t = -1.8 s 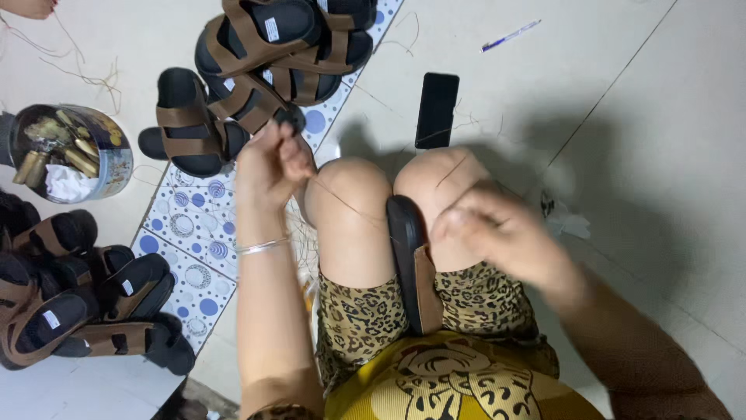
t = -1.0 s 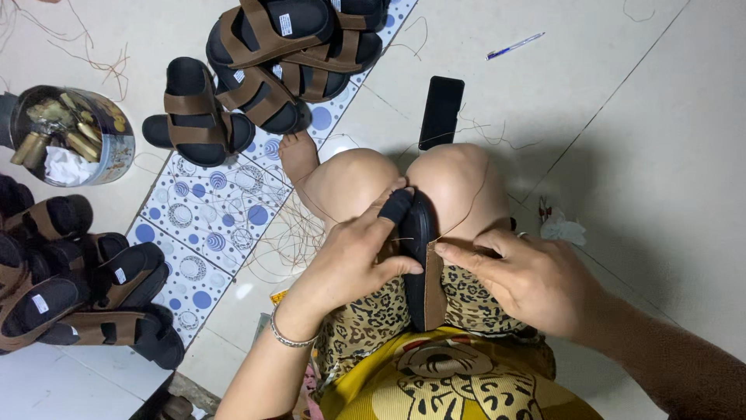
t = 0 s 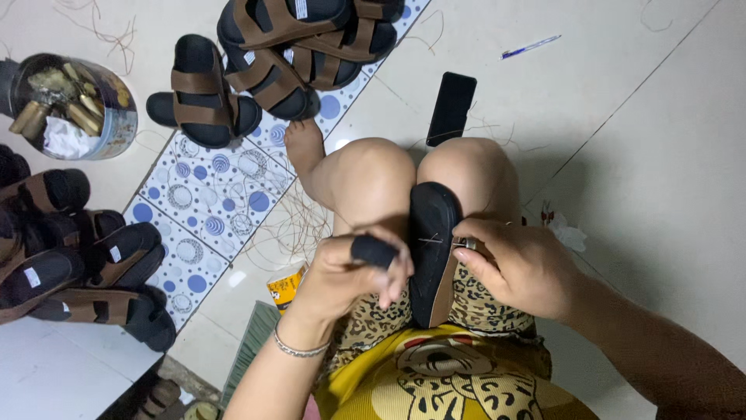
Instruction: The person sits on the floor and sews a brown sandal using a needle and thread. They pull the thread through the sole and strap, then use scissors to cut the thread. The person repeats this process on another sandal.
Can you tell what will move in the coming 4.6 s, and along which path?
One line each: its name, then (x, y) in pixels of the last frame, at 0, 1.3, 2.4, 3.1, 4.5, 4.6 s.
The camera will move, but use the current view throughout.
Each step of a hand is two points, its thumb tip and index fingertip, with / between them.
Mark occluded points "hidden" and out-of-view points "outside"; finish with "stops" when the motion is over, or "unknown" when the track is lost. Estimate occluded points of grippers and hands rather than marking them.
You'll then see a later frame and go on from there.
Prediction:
wooden-handled sewing awl: (464, 243) (498, 258) hidden hidden (539, 217) (611, 174)
brown sewing thread: (427, 241) (424, 241) (458, 235) (474, 233) (469, 232) (449, 241)
left hand: (391, 281)/(402, 270) (368, 236)/(356, 200) (412, 256)/(412, 241) (409, 280)/(432, 282) (291, 94)/(306, 106) (241, 132)/(253, 139)
right hand: (459, 251)/(452, 229) (483, 267)/(471, 234) (517, 241)/(501, 251) (545, 202)/(534, 179) (516, 208)/(509, 218) (596, 160)/(582, 167)

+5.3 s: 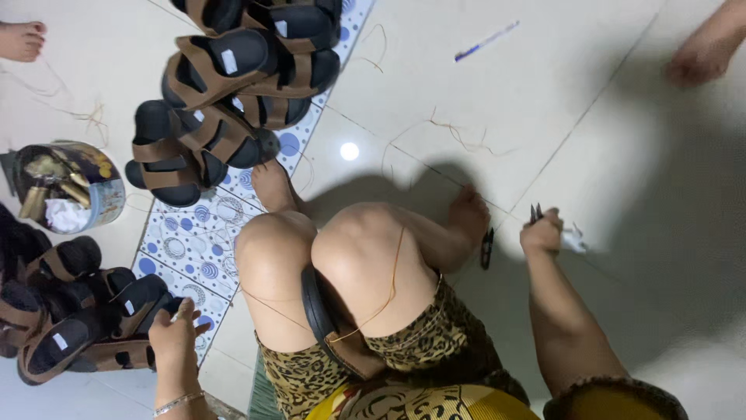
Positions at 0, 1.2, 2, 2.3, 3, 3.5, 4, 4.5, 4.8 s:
brown sandal with black sole: (336, 327) (336, 327) (336, 327) (336, 327) (336, 327) (336, 327) (342, 353) (334, 364) (334, 364)
red-handled thread snips: (536, 216) (517, 237) (389, 322) (402, 298) (381, 296) (393, 298) (394, 294) (389, 311) (358, 334)
wooden-handled sewing awl: hidden (512, 302) (401, 343) (408, 316) (400, 321) (426, 331) (431, 331) (424, 347) (381, 373)
brown sewing thread: (356, 329) (358, 310) outside outside outside outside outside outside outside
left hand: (187, 300)/(165, 313) (281, 386)/(297, 381) outside outside outside (337, 383)/(333, 378) (352, 353)/(322, 339) (273, 349)/(290, 344) (263, 374)/(293, 378)
right hand: (530, 223)/(545, 219) (507, 259)/(498, 226) (365, 322)/(365, 322) (380, 302)/(384, 305) (376, 319)/(381, 299) (394, 322)/(387, 298) (399, 320)/(390, 298) (390, 341)/(384, 313) (349, 362)/(356, 334)

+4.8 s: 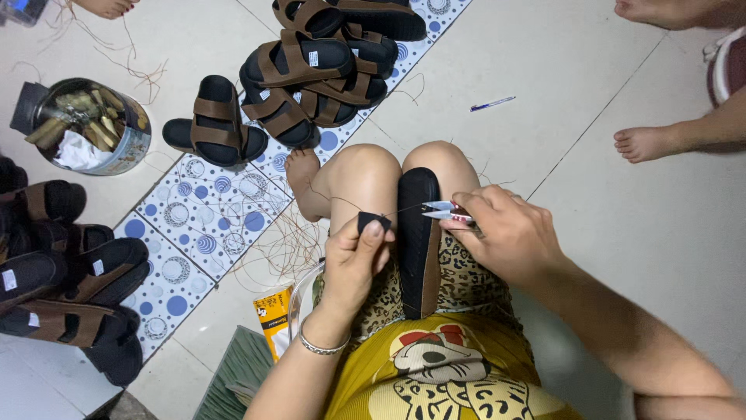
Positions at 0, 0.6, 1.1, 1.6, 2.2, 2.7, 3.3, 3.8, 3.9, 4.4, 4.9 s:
brown sandal with black sole: (420, 243) (421, 242) (425, 241) (477, 212) (475, 200) (469, 205) (418, 210) (422, 210) stops
red-handled thread snips: (450, 211) (437, 204) (448, 166) (592, 150) (594, 153) (588, 157) (500, 205) (422, 248) (422, 247) (422, 246) (415, 248)
wooden-handled sewing awl: (476, 230) (469, 206) (463, 188) (562, 214) (563, 213) (556, 217) (504, 240) (453, 262) (453, 262) (444, 262) (456, 256)
brown sewing thread: (399, 210) (295, 213) (337, 214) (347, 220) (353, 233) (343, 238) (330, 245) (343, 241) (342, 241) (346, 237) (339, 244)
left hand: (375, 223)/(392, 239) (359, 220)/(377, 239) (344, 222)/(360, 234) (343, 232)/(361, 240) (336, 243)/(352, 251) (379, 260)/(361, 253) (399, 270)/(376, 263) (407, 270)/(383, 265) (407, 269)/(383, 264) (416, 268)/(389, 265) (407, 269)/(383, 270)
right hand: (449, 222)/(457, 201) (460, 199)/(458, 191) (434, 188)/(450, 156) (573, 163)/(563, 155) (575, 160)/(568, 161) (569, 166)/(557, 168) (485, 212)/(472, 192) (417, 255)/(426, 236) (416, 254)/(427, 237) (417, 253)/(430, 242) (421, 251)/(423, 243)

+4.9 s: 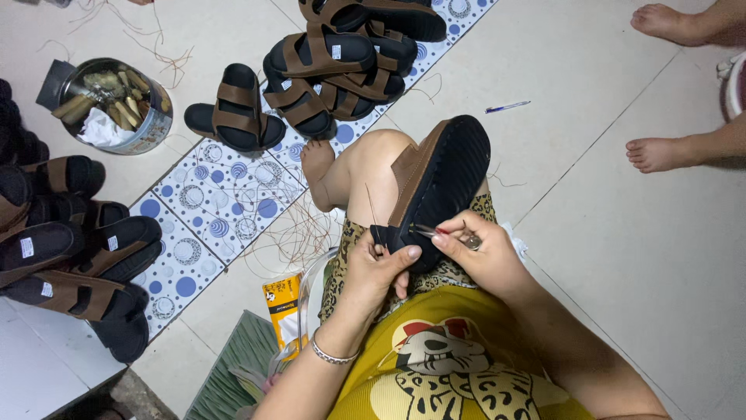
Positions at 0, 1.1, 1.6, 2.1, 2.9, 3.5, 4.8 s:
brown sandal with black sole: (438, 190) (435, 191) (436, 193) (434, 191) (435, 190) (427, 186) (39, 159)
red-handled thread snips: (431, 232) (433, 224) (436, 221) (431, 223) (432, 213) (491, 175) (528, 166)
wooden-handled sewing awl: (471, 241) (463, 233) (475, 228) (458, 240) (471, 224) hidden (532, 198)
left hand: (423, 251)/(399, 251) (421, 245)/(409, 246) (421, 247)/(407, 248) (423, 248)/(410, 250) (419, 246)/(407, 247) (387, 241)/(383, 239) (307, 208)/(306, 218)
right hand: (437, 235)/(439, 228) (432, 227)/(439, 220) (441, 221)/(442, 224) (427, 226)/(435, 214) (435, 218)/(434, 218) (498, 179)/(482, 186) (535, 157)/(528, 162)

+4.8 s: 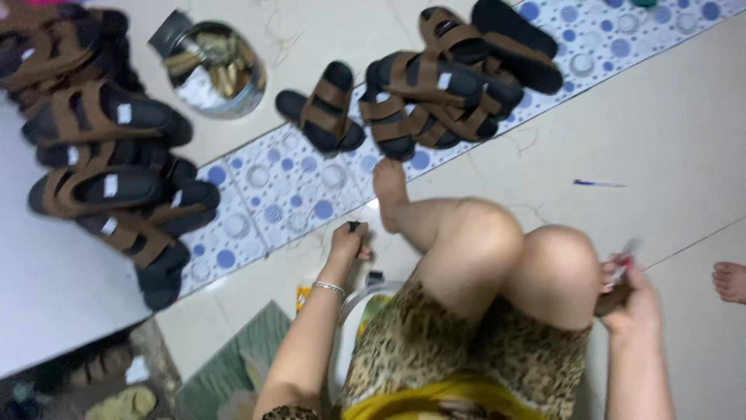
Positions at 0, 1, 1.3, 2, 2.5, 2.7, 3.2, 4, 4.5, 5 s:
brown sandal with black sole: (387, 123) (387, 123) (387, 123) (382, 119) (379, 130) (375, 186) (360, 214) (359, 211) (360, 207) (409, 228)
red-handled thread snips: (621, 266) (549, 216) stops
wooden-handled sewing awl: (611, 299) (600, 319) (597, 326) (583, 298) (589, 279) (581, 288) (583, 291) (585, 281) (580, 281) (574, 282)
left hand: (367, 223)/(362, 233) (378, 169)/(376, 173) (367, 195)/(365, 196) (391, 155)/(388, 163) (372, 160)/(372, 174) (376, 223)/(376, 234) (376, 235)/(369, 237) (383, 230)/(376, 230) (368, 227)/(364, 225) (387, 240)/(398, 233)
right hand: (630, 257)/(619, 259) (572, 267)/(571, 269) (612, 285)/(607, 273) (572, 282)/(560, 270) (579, 254)/(574, 247) (576, 260)/(572, 250) (578, 265)/(574, 256) (578, 259)/(573, 250) stops

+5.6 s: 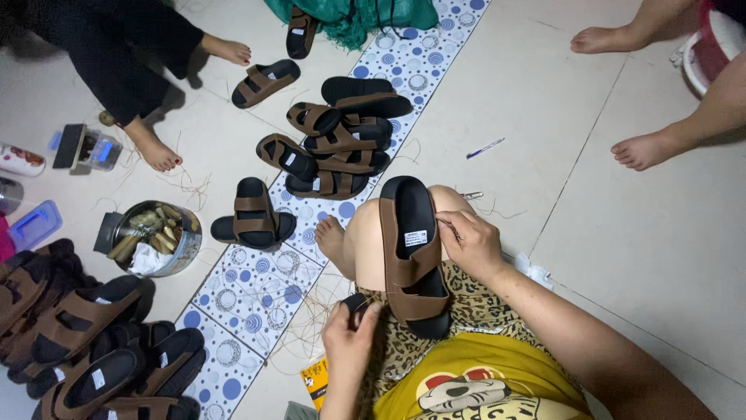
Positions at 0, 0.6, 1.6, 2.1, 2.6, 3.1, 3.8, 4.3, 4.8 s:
brown sandal with black sole: (414, 257) (419, 258) (424, 249) (398, 258) (420, 258) (419, 255) (424, 253) (422, 250) (418, 247)
wooden-handled sewing awl: (453, 233) (451, 240) (456, 234) (477, 269) (525, 260) (464, 288) (465, 294) (457, 296) (434, 300)
left hand: (379, 308)/(372, 317) (440, 324)/(402, 317) (445, 316)/(409, 312) (395, 283)/(383, 287) (401, 282)/(386, 291) (432, 318)/(406, 300) (448, 320)/(414, 309) (452, 316)/(414, 313) (447, 314)/(413, 304)
right hand: (446, 223)/(439, 218) (442, 226)/(435, 220) (448, 222)/(439, 216) (456, 265)/(444, 251) (499, 264)/(500, 229) (485, 293)/(455, 278) (505, 309)/(457, 291) (496, 306)/(460, 293) (460, 303)/(445, 298)

